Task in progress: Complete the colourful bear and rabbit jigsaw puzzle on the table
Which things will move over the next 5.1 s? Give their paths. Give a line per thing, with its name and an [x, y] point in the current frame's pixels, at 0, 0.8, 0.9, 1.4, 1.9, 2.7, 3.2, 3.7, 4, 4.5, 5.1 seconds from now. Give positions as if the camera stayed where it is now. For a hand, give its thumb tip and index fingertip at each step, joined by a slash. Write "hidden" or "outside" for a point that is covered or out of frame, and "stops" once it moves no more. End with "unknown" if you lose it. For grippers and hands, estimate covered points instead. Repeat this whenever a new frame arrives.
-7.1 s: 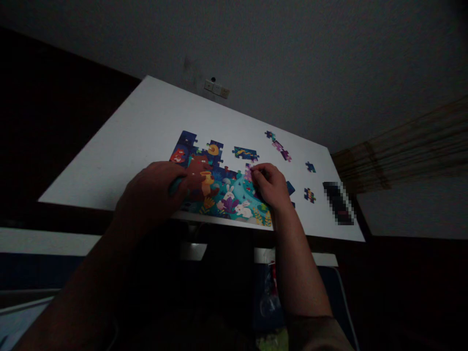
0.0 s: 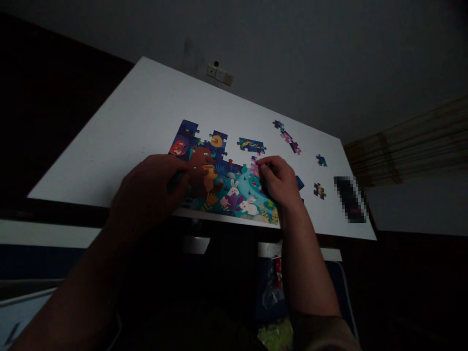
blue-green puzzle section with yellow streak: [251, 145] [251, 145] [251, 145] [251, 145] [251, 145] [249, 143] [254, 146] [254, 145] [255, 144] [251, 143] [265, 132]
right hand: [263, 167]/[258, 165] [262, 166]/[258, 163] [261, 167]/[257, 164] [270, 171]/[270, 152] [271, 172]/[269, 153] [256, 151]/[249, 139] [263, 148]/[257, 138] [258, 147]/[252, 140] [260, 150]/[254, 142] [245, 148]/[245, 139] [265, 125]/[267, 124]

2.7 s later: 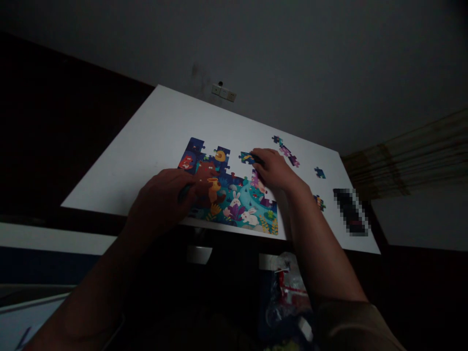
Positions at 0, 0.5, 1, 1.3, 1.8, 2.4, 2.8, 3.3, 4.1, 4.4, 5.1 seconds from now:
blue-green puzzle section with yellow streak: [250, 158] [254, 161] [254, 160] [253, 159] [250, 158] [262, 149] [247, 159] stops
right hand: [257, 164]/[250, 154] [263, 162]/[257, 153] [258, 161]/[254, 155] [260, 164]/[255, 156] [247, 162]/[247, 154] [265, 142]/[266, 141] [253, 155]/[246, 152] [254, 160]/[250, 156] [262, 164]/[249, 161] [341, 146]/[324, 142] [319, 209]/[316, 198]

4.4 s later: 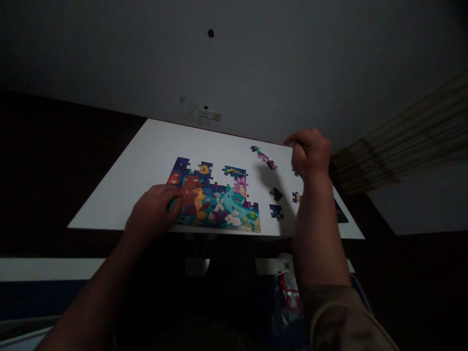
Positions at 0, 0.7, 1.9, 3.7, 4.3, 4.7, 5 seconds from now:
dark puzzle piece with yellow-orange figure: [297, 198] [296, 199] [246, 194] hidden [221, 178] [218, 178] [215, 180]
right hand: [294, 149]/[281, 148] [296, 205]/[293, 195] [248, 198]/[244, 185] unknown

